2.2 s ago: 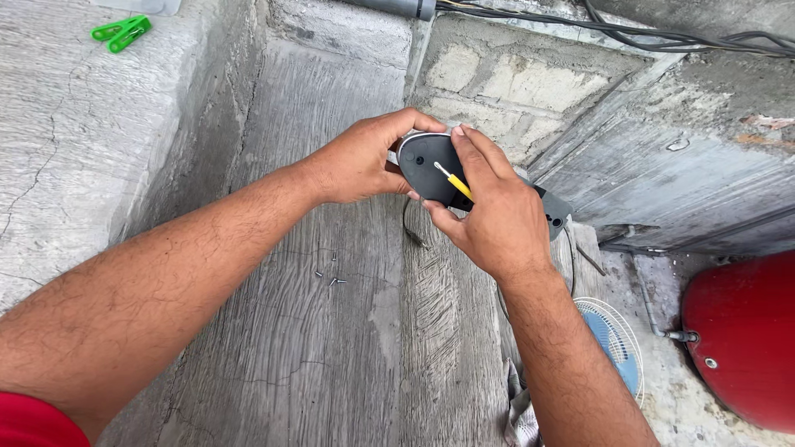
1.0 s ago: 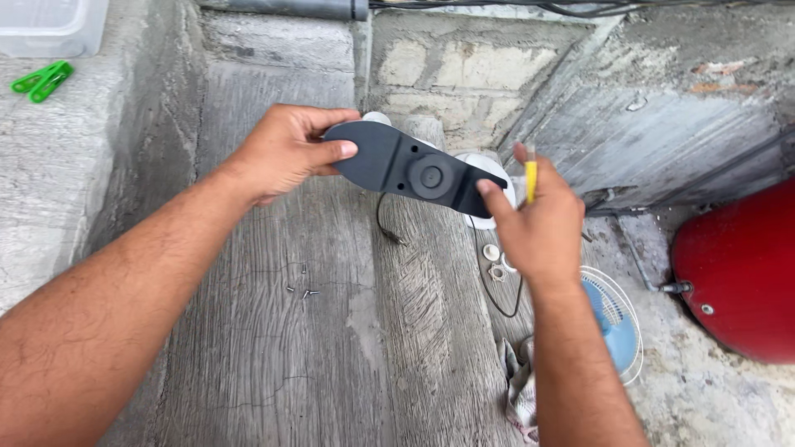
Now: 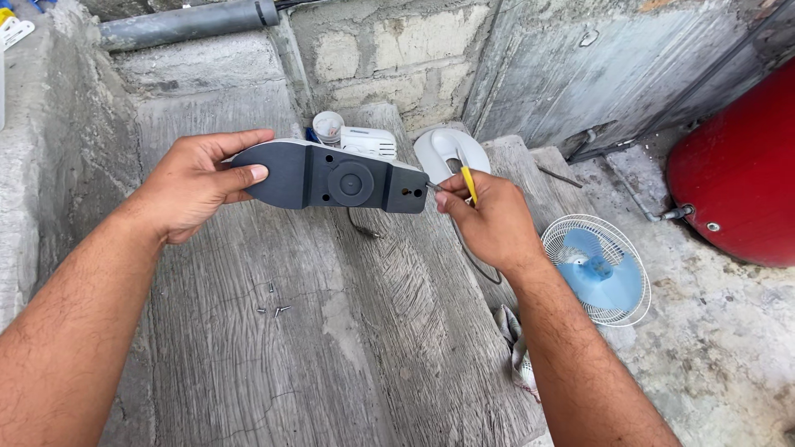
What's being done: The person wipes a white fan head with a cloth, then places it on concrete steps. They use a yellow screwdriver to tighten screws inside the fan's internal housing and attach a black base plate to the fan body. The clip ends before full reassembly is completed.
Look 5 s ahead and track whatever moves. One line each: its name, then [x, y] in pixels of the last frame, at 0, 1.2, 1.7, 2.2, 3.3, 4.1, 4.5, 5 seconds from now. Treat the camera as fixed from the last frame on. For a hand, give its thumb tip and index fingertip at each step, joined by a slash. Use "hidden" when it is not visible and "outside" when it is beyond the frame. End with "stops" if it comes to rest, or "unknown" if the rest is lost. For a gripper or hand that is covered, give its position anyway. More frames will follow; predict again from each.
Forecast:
white fan body with motor and cord: [354, 149] [353, 159] [361, 154] [357, 187] [336, 211] [325, 215] [318, 221] [330, 218]
black base plate: [333, 179] [296, 199] [287, 196] [302, 231] [293, 267] stops
yellow screwdriver: [472, 195] [448, 222] [416, 182] [403, 224] [377, 273] [349, 217] [335, 206] [421, 215]
left hand: [261, 173]/[270, 138] [394, 219]/[399, 166] [383, 217]/[390, 155] [362, 238]/[329, 192] [333, 279]/[318, 237] stops
right hand: [439, 200]/[443, 194] [403, 204]/[403, 187] [403, 211]/[395, 161] [394, 247]/[386, 195] [373, 286]/[367, 232] [353, 245]/[365, 227] [355, 232]/[359, 217] [402, 230]/[405, 231]

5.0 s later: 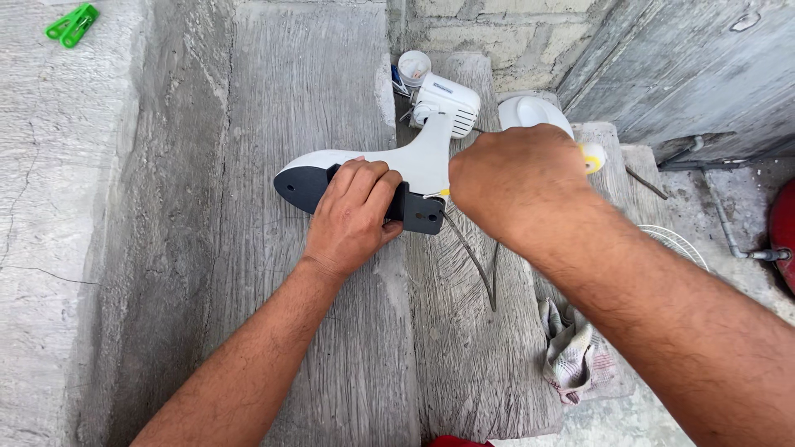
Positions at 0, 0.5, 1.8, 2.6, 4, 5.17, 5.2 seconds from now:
white fan body with motor and cord: [410, 161] [406, 156] [416, 153] [427, 153] [394, 162] stops
yellow screwdriver: [515, 176] [540, 164] [464, 206] [474, 198] [454, 215] [343, 287] [333, 285]
left hand: [393, 224]/[398, 176] [396, 224]/[395, 178] [425, 237]/[429, 175] [433, 239]/[421, 169] [324, 193]/[334, 157] [316, 189]/[319, 161] [317, 189]/[319, 161]
right hand: [490, 188]/[491, 191] [479, 200]/[477, 189] [443, 234]/[446, 190] [447, 215]/[460, 203] [433, 214]/[444, 189] [347, 292]/[344, 261] [336, 300]/[334, 268]

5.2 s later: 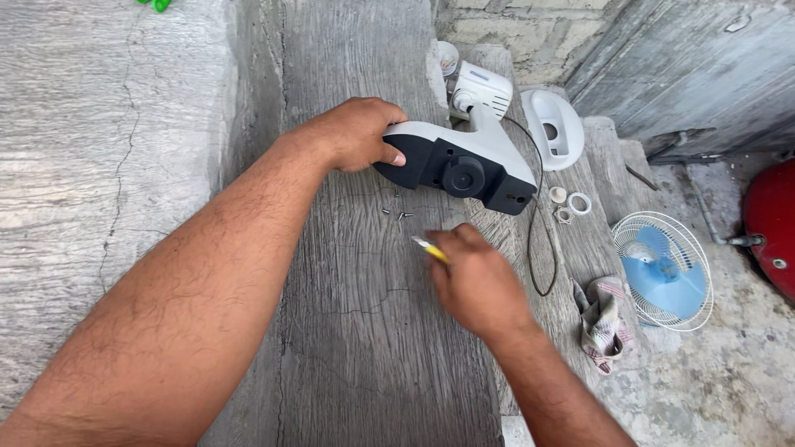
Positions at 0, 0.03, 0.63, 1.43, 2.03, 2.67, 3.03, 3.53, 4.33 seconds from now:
black base plate: [455, 171] [455, 172] [457, 176] [472, 182] [471, 185] [472, 182] [471, 181] stops
yellow screwdriver: [439, 255] [425, 254] [393, 311] [393, 311] [393, 311] [393, 311] [393, 311] [393, 311] [393, 249]
left hand: [402, 161]/[399, 135] [402, 161]/[398, 135] [376, 163]/[397, 151] [371, 158]/[398, 159] [373, 162]/[400, 160] [375, 160]/[405, 156] [380, 159]/[405, 158] [373, 158]/[407, 155] [378, 156]/[426, 123]
right hand: [435, 261]/[432, 231] [422, 269]/[418, 238] [409, 225]/[408, 214] [392, 174]/[393, 168] [390, 182]/[387, 176] [395, 175]/[399, 170] [390, 176]/[400, 172] [383, 269]/[415, 268] [391, 269]/[398, 258]

